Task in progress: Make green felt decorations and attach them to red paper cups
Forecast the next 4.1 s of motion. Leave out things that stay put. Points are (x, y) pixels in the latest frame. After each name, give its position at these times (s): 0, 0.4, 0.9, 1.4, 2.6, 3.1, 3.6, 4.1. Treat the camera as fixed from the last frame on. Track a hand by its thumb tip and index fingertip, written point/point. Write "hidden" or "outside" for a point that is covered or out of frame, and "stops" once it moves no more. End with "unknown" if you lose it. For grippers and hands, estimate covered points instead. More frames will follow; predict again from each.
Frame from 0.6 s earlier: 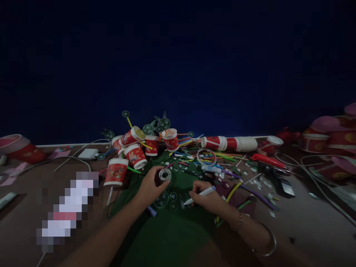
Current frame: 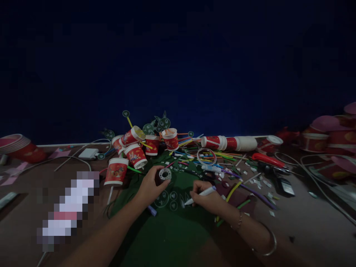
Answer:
small white tape roll: (165, 174) (165, 174) (165, 175) (165, 174) (165, 174) (165, 175) (162, 172) (157, 168)
white marker pen: (200, 196) (204, 191) (203, 194) (203, 191) (234, 224) (215, 203) (203, 189) (194, 179)
left hand: (167, 180)/(165, 169) (167, 180)/(164, 169) (167, 180)/(164, 169) (167, 180)/(165, 168) (168, 180)/(163, 166) (168, 180)/(163, 167) (166, 177)/(161, 166) (160, 171)/(155, 162)
right hand: (190, 194)/(195, 197) (194, 186)/(201, 191) (194, 191)/(201, 194) (194, 189)/(200, 193) (208, 202)/(205, 197) unknown

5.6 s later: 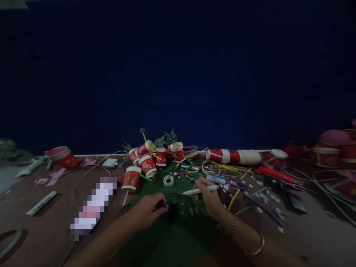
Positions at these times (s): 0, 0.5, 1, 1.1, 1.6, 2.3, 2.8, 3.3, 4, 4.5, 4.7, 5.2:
white marker pen: (201, 190) (199, 201) (207, 189) (208, 177) (200, 172) stops
lavender marker cap: (166, 207) (178, 203) (186, 192) (189, 178) (191, 165) stops
black-handled scissors: hidden hidden hidden hidden hidden (210, 189) (226, 202) (216, 228) (211, 228) (210, 224) (211, 221) (210, 214)
large green felt sheet: (172, 229) (172, 229) (172, 229) (172, 229) (172, 229) (172, 229) (172, 229) (160, 215) (160, 216) (161, 216) (160, 216) (163, 220)
left hand: (166, 210)/(165, 210) (178, 201)/(178, 203) (180, 181)/(183, 180) (176, 181)/(177, 177) (189, 221)/(191, 214) (192, 222)/(191, 216) (189, 221)/(192, 215) (190, 217)/(191, 216) (191, 218)/(194, 217) (190, 219)/(195, 216) (191, 218)/(194, 216) (192, 203)/(196, 216)
right hand: (196, 180)/(197, 191) (189, 190)/(190, 201) (197, 177)/(196, 189) (198, 171)/(196, 178) (208, 173)/(201, 163) (217, 193)/(207, 187) (224, 203)/(222, 206) (210, 227)/(213, 237) (203, 223)/(206, 235) (203, 217)/(207, 228) (205, 217)/(208, 229) (206, 214)/(210, 225)

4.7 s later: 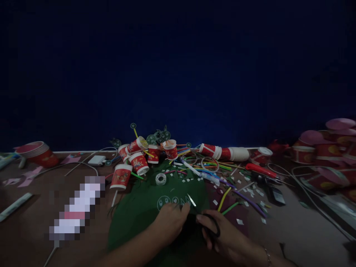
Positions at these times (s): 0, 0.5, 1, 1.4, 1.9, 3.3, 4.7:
black-handled scissors: (202, 217) (202, 211) (201, 202) (201, 199) (201, 194) (194, 187) (190, 188)
large green felt sheet: (152, 216) (155, 220) (153, 217) (153, 216) (151, 216) (150, 217) (146, 220)
green felt piece with drawn face, hearts and ears: (175, 201) (174, 202) (171, 200) (171, 199) (170, 198) stops
left hand: (182, 216)/(186, 213) (184, 201)/(188, 214) (185, 202)/(188, 213) (185, 201)/(188, 213) (176, 196)/(181, 210) (177, 196)/(180, 209) (167, 192)/(168, 206)
right hand: (196, 214)/(199, 225) (198, 211)/(201, 221) (198, 203)/(200, 212) (199, 200)/(199, 207) (200, 199)/(200, 202) (193, 191)/(193, 196) (184, 194)/(184, 197)

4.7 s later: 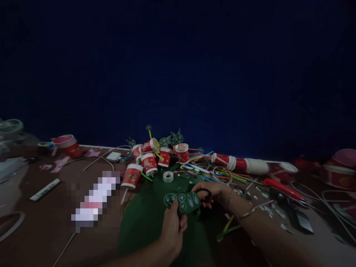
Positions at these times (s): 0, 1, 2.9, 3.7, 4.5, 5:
black-handled scissors: (201, 194) (191, 191) (199, 181) (186, 191) stops
large green felt sheet: (158, 221) (147, 223) (158, 205) stops
green felt piece with drawn face, hearts and ears: (182, 202) (176, 204) hidden (164, 175) (167, 177) (169, 176)
left hand: (178, 196)/(178, 210) (170, 198)/(168, 210) unknown
right hand: (194, 200)/(194, 203) (186, 199)/(184, 200) (189, 184)/(194, 174) (179, 196)/(181, 196) (179, 196)/(184, 197) (180, 194)/(185, 196)

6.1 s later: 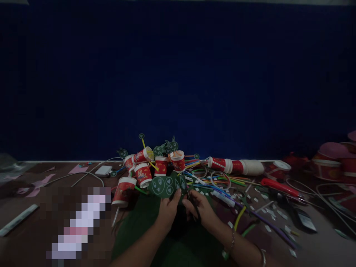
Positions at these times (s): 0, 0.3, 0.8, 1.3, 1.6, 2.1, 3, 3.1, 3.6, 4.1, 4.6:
black-handled scissors: (189, 197) (189, 196) (189, 196) (190, 196) (190, 196) (190, 197) (199, 196) (195, 194) (186, 198) (188, 199) (189, 200)
green felt piece with drawn face, hearts and ears: (169, 185) (169, 184) (169, 184) (169, 183) (168, 183) (168, 181) (192, 179) (185, 174) (173, 169) (182, 174) (183, 176)
left hand: (182, 189)/(182, 191) (180, 189)/(182, 190) (181, 190)/(182, 189) (180, 190)/(180, 188) (179, 189)/(180, 190) (174, 187)/(172, 186) (184, 191)/(182, 194) (178, 188)/(176, 191) (171, 184)/(169, 188) (177, 188)/(176, 189) (177, 189)/(175, 190)
right hand: (182, 203)/(186, 204) (182, 202)/(187, 203) (183, 201)/(188, 202) (183, 201)/(189, 203) (184, 201)/(189, 202) (183, 202)/(190, 204) (190, 191)/(193, 197) (188, 193)/(190, 199) (184, 210)/(185, 211) (185, 208)/(186, 208) (186, 208)/(187, 209)

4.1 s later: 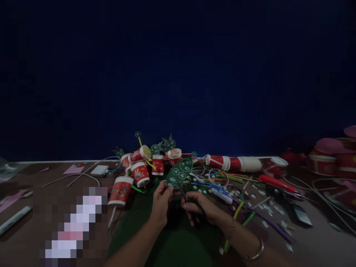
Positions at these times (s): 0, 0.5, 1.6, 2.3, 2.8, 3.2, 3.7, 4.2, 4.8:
green felt piece with drawn face, hearts and ears: (179, 173) (181, 174) (183, 175) (183, 177) (185, 179) (187, 180) (189, 180) stops

